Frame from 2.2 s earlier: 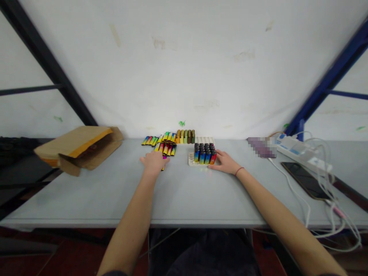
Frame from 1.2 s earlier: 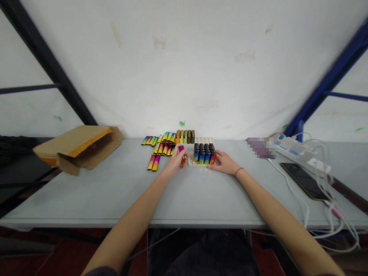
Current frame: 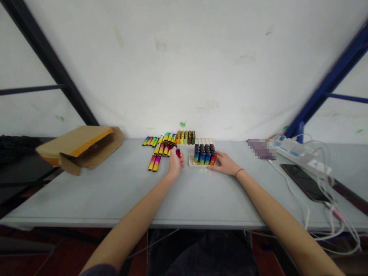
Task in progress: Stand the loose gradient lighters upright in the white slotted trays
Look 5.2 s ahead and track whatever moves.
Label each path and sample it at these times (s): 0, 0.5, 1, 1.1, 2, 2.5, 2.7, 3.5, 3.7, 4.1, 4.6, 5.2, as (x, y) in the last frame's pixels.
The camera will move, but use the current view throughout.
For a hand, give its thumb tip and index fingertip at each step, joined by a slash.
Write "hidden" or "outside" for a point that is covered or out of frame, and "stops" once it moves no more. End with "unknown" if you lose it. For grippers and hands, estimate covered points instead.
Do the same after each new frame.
purple-yellow gradient lighter: (179, 156) (179, 155) (188, 156) (191, 156) (197, 158) stops
magenta-yellow gradient lighter: (156, 163) (156, 163) (156, 163) (156, 163) (156, 163) (158, 161) (158, 160) (180, 153) (181, 154) (180, 155) (179, 155) (175, 155)
left hand: (175, 144)/(179, 156) (175, 144)/(180, 155) (194, 151)/(194, 151) (195, 152)/(196, 152) (198, 157)/(197, 154) (176, 152)/(175, 150) (164, 160)/(160, 159) (185, 143)/(182, 148) (181, 141)/(184, 151) (178, 143)/(180, 155) (175, 144)/(180, 156) (170, 145)/(175, 155)

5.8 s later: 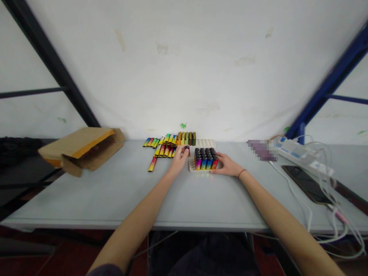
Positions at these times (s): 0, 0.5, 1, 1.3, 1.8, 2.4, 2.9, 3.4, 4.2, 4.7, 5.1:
red-yellow gradient lighter: (152, 164) (152, 164) (152, 164) (155, 166) (177, 157) (175, 156) (173, 155) (175, 155) (191, 156) stops
left hand: (188, 148)/(189, 148) (191, 153)/(192, 148) (156, 153)/(154, 156) (161, 167)/(155, 167) (183, 147)/(180, 151) (174, 146)/(177, 155) (170, 147)/(174, 155) (170, 145)/(177, 153) (191, 154)/(192, 152) (179, 150)/(182, 146) (176, 155)/(175, 155)

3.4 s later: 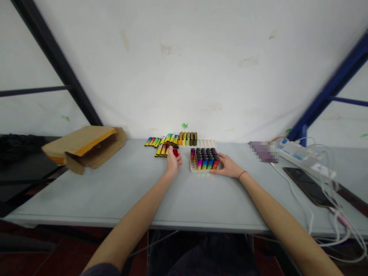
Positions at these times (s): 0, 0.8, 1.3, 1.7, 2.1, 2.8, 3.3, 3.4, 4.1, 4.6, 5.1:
red-yellow gradient lighter: (176, 155) (192, 156) (193, 156) (193, 156) (193, 156) (193, 156) (193, 156) (193, 156) (193, 155) (194, 154) hidden
blue-yellow gradient lighter: (176, 152) (176, 152) (176, 152) (176, 152) (177, 160) (179, 155) (176, 155) (176, 156) (177, 155) (190, 154) (192, 154)
left hand: (172, 144)/(178, 153) (193, 154)/(194, 152) (181, 150)/(183, 146) (177, 154)/(176, 155) (182, 161)/(178, 157) (176, 145)/(183, 151) (174, 149)/(177, 156) (174, 149)/(177, 156) (174, 146)/(179, 154) (191, 151)/(192, 149) (192, 154)/(192, 149)

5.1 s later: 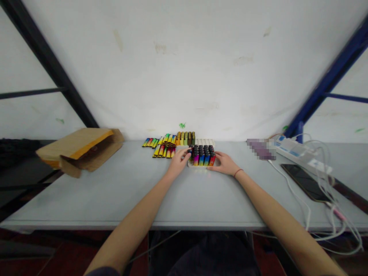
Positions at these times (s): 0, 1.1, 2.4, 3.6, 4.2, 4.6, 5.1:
purple-yellow gradient lighter: (170, 153) (177, 157) (170, 153) (184, 153) (189, 156) stops
left hand: (190, 153)/(190, 148) (179, 158)/(177, 157) (167, 146)/(170, 154) (185, 149)/(185, 148) (190, 154)/(192, 152) (189, 154)/(190, 150) (172, 155)/(171, 154)

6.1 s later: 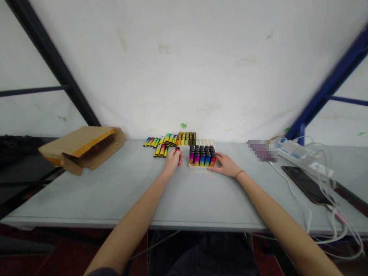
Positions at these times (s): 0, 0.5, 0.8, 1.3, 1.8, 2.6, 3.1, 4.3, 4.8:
white slotted tray with lighters: (202, 166) (202, 166) (202, 166) (202, 166) (202, 166) (202, 166) (202, 166) (235, 162) (220, 153)
empty white slotted tray: (206, 143) (206, 143) (206, 143) (206, 143) (206, 143) (206, 143) (206, 143) (208, 151) (201, 159)
purple-yellow gradient lighter: (197, 160) (197, 160) (197, 160) (197, 160) (197, 160) (197, 160) (197, 160) (231, 157) (216, 148)
red-yellow gradient lighter: (178, 154) (172, 153) (175, 155) (175, 155) (181, 156) (191, 159) (192, 160) (226, 156) (212, 148)
left hand: (182, 152)/(181, 152) (170, 144)/(173, 154) (173, 146)/(176, 155) (173, 148)/(175, 154) unknown
right hand: (208, 169)/(209, 156) (208, 169)/(209, 156) (208, 169)/(209, 157) (208, 169)/(209, 157) (208, 169)/(209, 156) (208, 169)/(209, 156) (208, 169)/(209, 156) (240, 166)/(240, 158) unknown

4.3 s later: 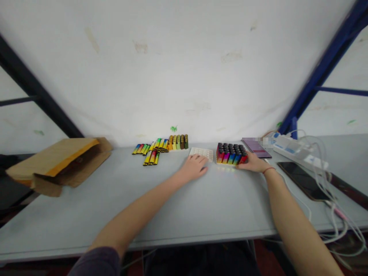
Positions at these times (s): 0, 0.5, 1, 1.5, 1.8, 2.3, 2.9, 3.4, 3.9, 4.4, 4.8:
white slotted tray with lighters: (230, 163) (214, 154) (201, 147) stops
empty white slotted tray: (201, 154) (194, 164) stops
purple-yellow gradient lighter: (226, 158) (210, 150) (198, 143) stops
red-yellow gradient lighter: (220, 157) (205, 150) (193, 143) stops
green-yellow gradient lighter: (157, 158) (157, 158) (157, 158) (157, 158) (157, 158) (157, 158) (157, 158) (163, 166) (165, 167) (159, 170) (157, 169)
left hand: (207, 167)/(207, 160) (198, 179)/(202, 172) (197, 178)/(202, 172) (197, 178)/(202, 172) (188, 169)/(192, 167) (156, 155)/(151, 155) (159, 155)/(157, 156) (171, 160)/(169, 161) (180, 154)/(177, 156) (167, 154)/(170, 164) (165, 153)/(168, 164)

